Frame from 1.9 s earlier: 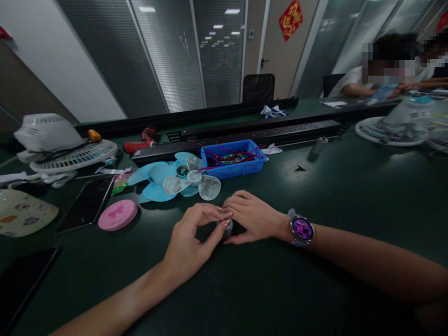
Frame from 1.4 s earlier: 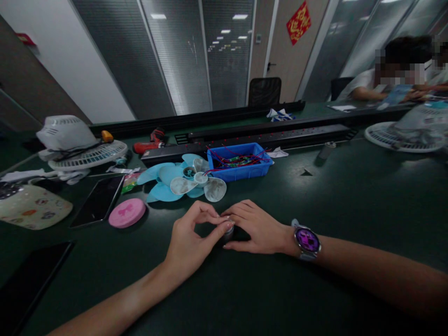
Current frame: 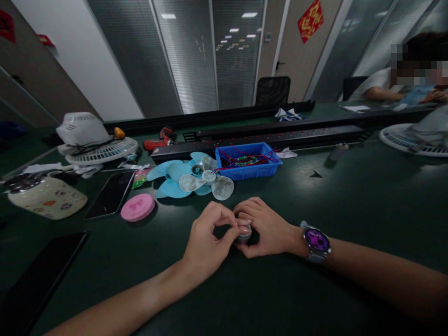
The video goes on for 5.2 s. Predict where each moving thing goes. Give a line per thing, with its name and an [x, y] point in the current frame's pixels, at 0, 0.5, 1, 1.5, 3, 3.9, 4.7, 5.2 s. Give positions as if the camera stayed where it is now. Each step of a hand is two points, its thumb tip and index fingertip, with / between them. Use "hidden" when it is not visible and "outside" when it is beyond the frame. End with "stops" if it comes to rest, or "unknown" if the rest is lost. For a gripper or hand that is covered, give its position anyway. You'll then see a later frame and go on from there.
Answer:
left hand: [240, 227]/[236, 228] [243, 226]/[232, 224] [239, 227]/[237, 227] [200, 212]/[200, 212] [235, 226]/[235, 225] [245, 248]/[237, 215] [243, 248]/[237, 222] [244, 249]/[239, 222]
right hand: [240, 248]/[234, 228] [240, 248]/[234, 227] [239, 248]/[233, 226] [238, 250]/[235, 226] [238, 248]/[233, 227] [241, 232]/[238, 229] [272, 231]/[269, 230] [238, 236]/[240, 240]

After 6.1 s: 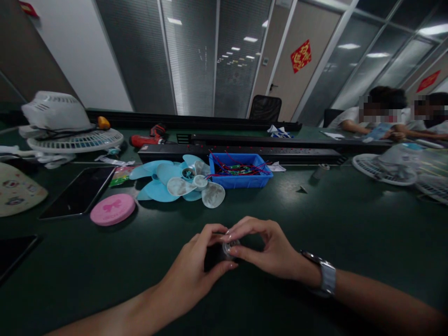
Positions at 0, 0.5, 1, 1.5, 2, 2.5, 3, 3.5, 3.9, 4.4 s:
right hand: [232, 254]/[227, 241] [246, 242]/[257, 228] [268, 242]/[265, 231] [231, 253]/[234, 247] [236, 265]/[237, 269] [239, 254]/[231, 257] [261, 235]/[262, 229] [261, 241]/[258, 231] [230, 253]/[229, 242] [231, 254]/[234, 241]

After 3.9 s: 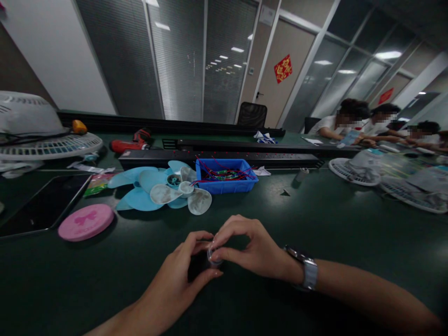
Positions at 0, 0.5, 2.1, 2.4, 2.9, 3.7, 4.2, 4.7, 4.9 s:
left hand: [217, 270]/[214, 241] [216, 268]/[214, 240] [211, 273]/[212, 243] [219, 276]/[216, 245] [219, 275]/[216, 244] [220, 276]/[216, 243] stops
right hand: [213, 261]/[212, 250] [214, 262]/[218, 249] [231, 261]/[235, 257] [220, 267]/[224, 271] [221, 268]/[219, 267] [228, 264]/[238, 258] [252, 255]/[248, 238] [234, 262]/[235, 251] [218, 268]/[220, 261]

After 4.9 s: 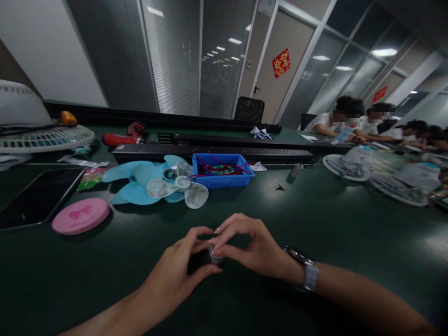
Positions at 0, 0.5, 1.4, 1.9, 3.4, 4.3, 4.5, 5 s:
right hand: [215, 256]/[217, 250] [220, 262]/[215, 243] [248, 238]/[249, 230] [248, 244]/[243, 232] [216, 264]/[213, 243] [219, 257]/[216, 243] [227, 250]/[225, 238] [250, 241]/[246, 229]

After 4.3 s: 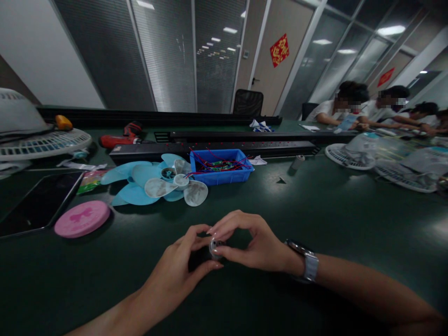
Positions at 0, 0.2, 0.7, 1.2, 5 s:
right hand: [218, 254]/[214, 240] [226, 247]/[223, 236] [251, 236]/[246, 224] [248, 236]/[247, 226] [215, 258]/[220, 252]

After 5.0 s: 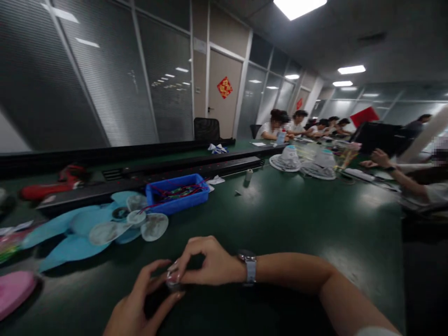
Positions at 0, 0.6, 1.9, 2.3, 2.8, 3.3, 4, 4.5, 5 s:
right hand: [170, 286]/[176, 278] [206, 253]/[209, 249] [174, 286]/[173, 270] [172, 285]/[168, 271] [207, 247]/[209, 241] [208, 250]/[208, 245] [173, 282]/[173, 274] [171, 281]/[172, 282] [213, 243]/[217, 237]

